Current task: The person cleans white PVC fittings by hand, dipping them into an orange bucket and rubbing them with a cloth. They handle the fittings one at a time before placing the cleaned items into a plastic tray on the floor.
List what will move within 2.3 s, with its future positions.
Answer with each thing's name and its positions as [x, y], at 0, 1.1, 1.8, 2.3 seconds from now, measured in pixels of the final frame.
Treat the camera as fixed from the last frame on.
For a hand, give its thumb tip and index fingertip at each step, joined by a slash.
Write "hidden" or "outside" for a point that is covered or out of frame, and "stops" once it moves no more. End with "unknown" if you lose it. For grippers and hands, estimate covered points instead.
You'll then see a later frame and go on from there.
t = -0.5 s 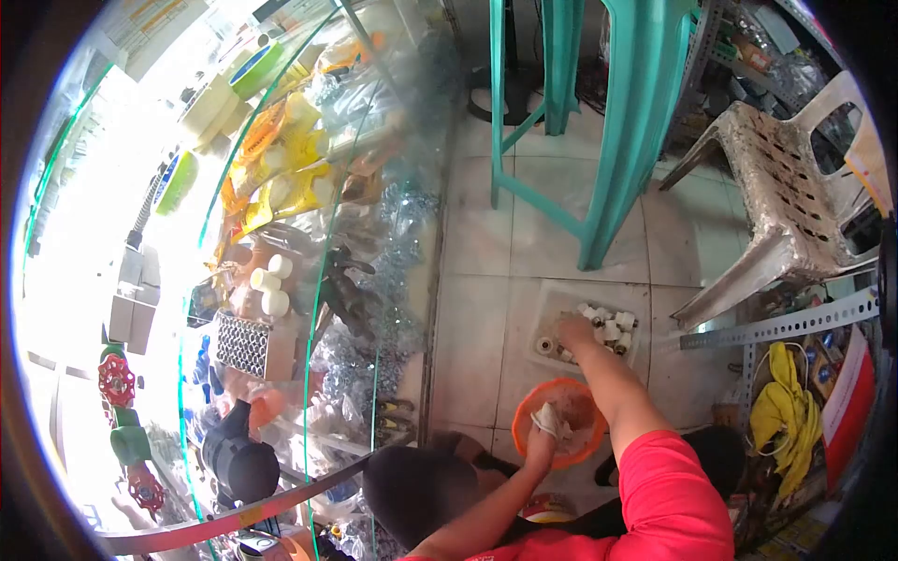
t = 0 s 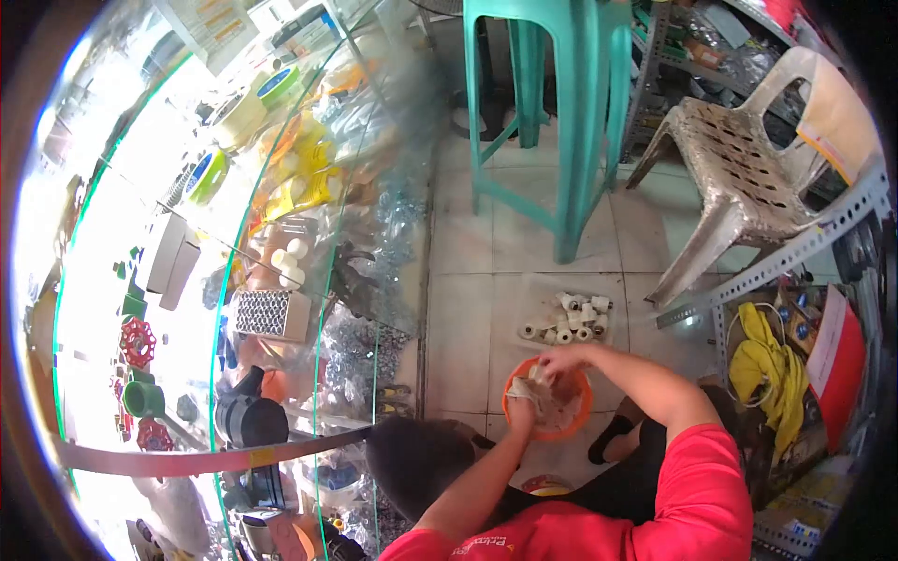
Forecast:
white PVC fitting: [537, 373] hidden [553, 399] [569, 384]
left hand: [519, 382]/[530, 381] [545, 388]/[546, 379] [542, 395]/[547, 390] [539, 387]/[553, 385]
right hand: [542, 380]/[541, 377] [552, 388]/[551, 379] [551, 406]/[558, 392] [584, 374]/[574, 386]

